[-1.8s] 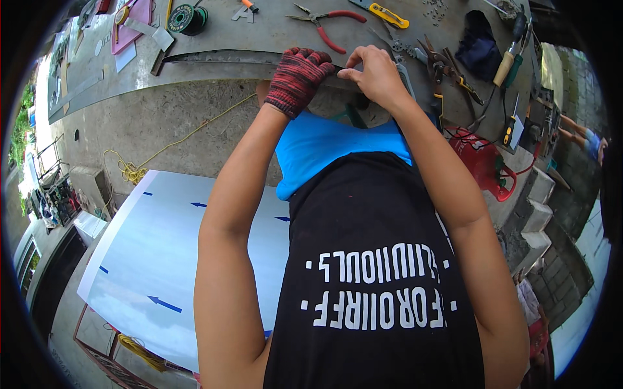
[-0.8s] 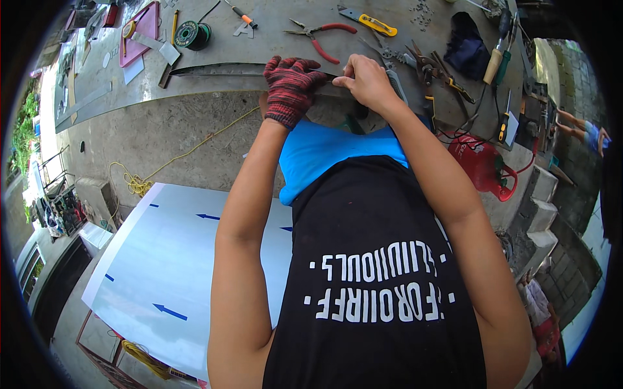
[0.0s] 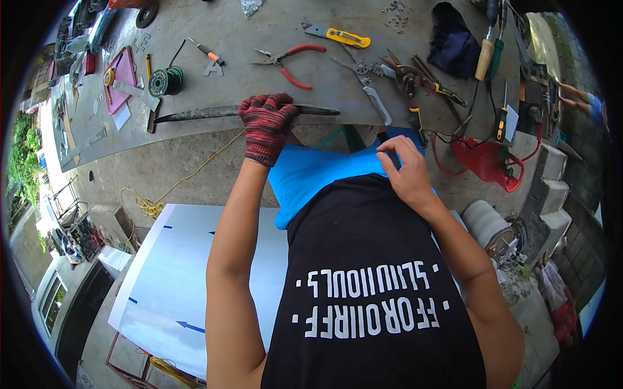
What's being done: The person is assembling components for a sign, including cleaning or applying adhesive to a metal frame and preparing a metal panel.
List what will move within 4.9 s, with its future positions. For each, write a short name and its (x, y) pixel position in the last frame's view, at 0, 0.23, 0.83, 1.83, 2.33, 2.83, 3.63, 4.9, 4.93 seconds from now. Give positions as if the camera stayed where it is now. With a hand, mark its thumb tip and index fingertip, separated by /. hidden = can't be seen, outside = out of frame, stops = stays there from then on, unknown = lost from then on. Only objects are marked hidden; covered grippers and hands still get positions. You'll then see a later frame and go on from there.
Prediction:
long narrow metal frame piece: (245, 111) (246, 111) (252, 100) (253, 105) stops
left hand: (291, 118)/(293, 111) (290, 118)/(293, 110) (299, 102)/(304, 96) (299, 111)/(304, 105) stops
right hand: (382, 155)/(386, 151) (373, 167)/(376, 161) (382, 160)/(383, 154) (385, 158)/(386, 151) (387, 143)/(388, 137) (386, 147)/(387, 141) (423, 27)/(423, 23) (409, 9)/(403, 6) (408, 8)/(403, 6)

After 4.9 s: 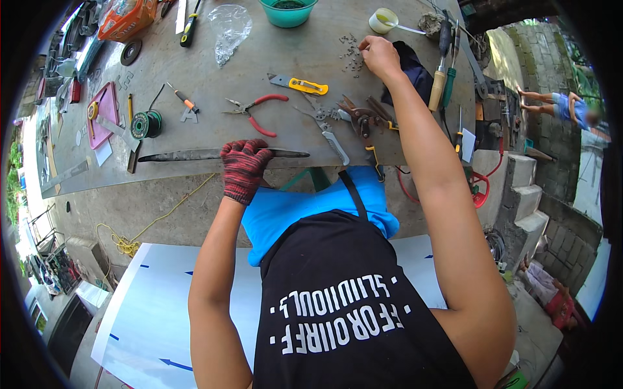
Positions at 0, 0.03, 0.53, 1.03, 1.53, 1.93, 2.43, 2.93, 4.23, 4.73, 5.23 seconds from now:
right hand: (366, 50)/(361, 48) (366, 50)/(361, 47) (350, 32)/(349, 29) (291, 1)/(282, 1) (280, 16)/(276, 10) (280, 21)/(275, 14) (302, 3)/outside (348, 51)/(347, 48) (357, 66)/(354, 63) (355, 63)/(356, 59) (349, 66)/(351, 60)

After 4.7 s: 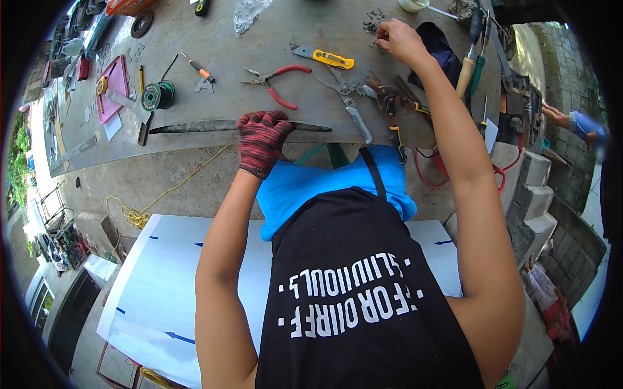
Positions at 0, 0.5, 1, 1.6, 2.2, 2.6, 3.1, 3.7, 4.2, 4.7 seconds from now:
thin metal applicator strip: (441, 12) (441, 12) (441, 12) (441, 12) (441, 12) (441, 12) (438, 6) (363, 94) hidden hidden
right hand: (380, 41)/(382, 37) (376, 44)/(378, 38) (327, 130)/(325, 124) (320, 131)/(320, 127) (385, 72)/(385, 65) (426, 21)/(430, 23) (438, 3)/(435, 4) (383, 88)/(374, 84) (332, 128)/(326, 122) (328, 136)/(322, 129)

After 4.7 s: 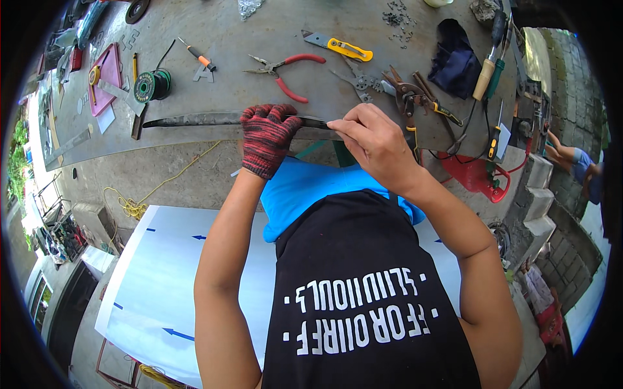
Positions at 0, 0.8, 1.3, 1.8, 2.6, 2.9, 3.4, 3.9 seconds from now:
long narrow metal frame piece: (240, 119) (240, 119) (241, 119) (243, 120) (244, 120) (245, 114) (260, 107) (258, 119)
thin metal applicator strip: hidden hidden hidden (478, 36) (463, 9) stops
left hand: (293, 129)/(298, 122) (293, 129)/(297, 121) (292, 129)/(297, 121) (290, 129)/(294, 122) (284, 124)/(286, 119) (289, 120)/(292, 115) (308, 113)/(313, 110) (294, 127)/(298, 122)
right hand: (345, 134)/(338, 125) (349, 139)/(340, 128) (351, 137)/(341, 125) (487, 45)/(485, 33) (454, 23)/(457, 27) (474, 86)/(474, 81) (488, 141)/(487, 131) (524, 134)/(523, 129)

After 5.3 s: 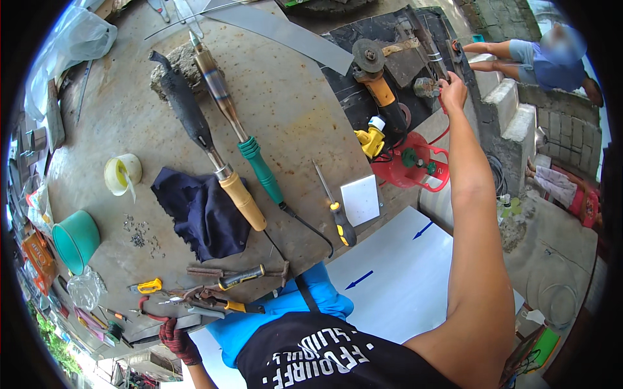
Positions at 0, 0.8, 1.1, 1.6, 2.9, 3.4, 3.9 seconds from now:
long narrow metal frame piece: (165, 336) (164, 323) (162, 319) (160, 319) (164, 324) stops
large hatchet-head soldering iron: (433, 56) (268, 258) (245, 301) (239, 298) stops
left hand: (178, 329)/(177, 326) (186, 313)/(185, 310) (185, 310)/(185, 305) (185, 310)/(183, 306) (186, 315)/(185, 312) stops
right hand: (441, 79)/(447, 71) (336, 309)/(308, 301) (289, 326)/(255, 328) (285, 316)/(249, 320) (290, 299)/(252, 301) stops

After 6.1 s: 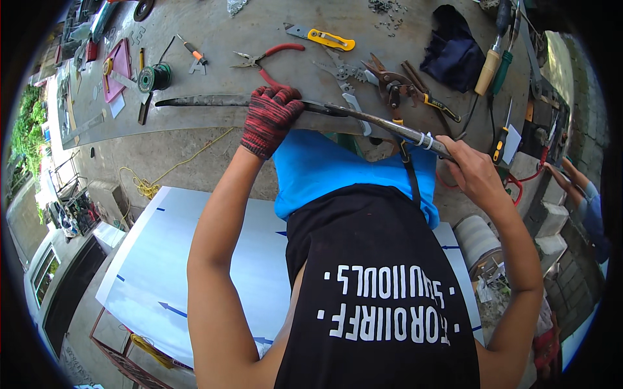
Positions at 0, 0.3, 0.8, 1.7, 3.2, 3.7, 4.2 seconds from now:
large hatchet-head soldering iron: (401, 130) (400, 131) (392, 129) (391, 129) (542, 145) (553, 166) (552, 162)
right hand: (453, 163)/(440, 135) (451, 165)/(438, 137) (452, 164)/(439, 137) (448, 164)/(439, 133) (513, 195)/(526, 177) (520, 203)/(529, 189) (518, 200)/(526, 186)

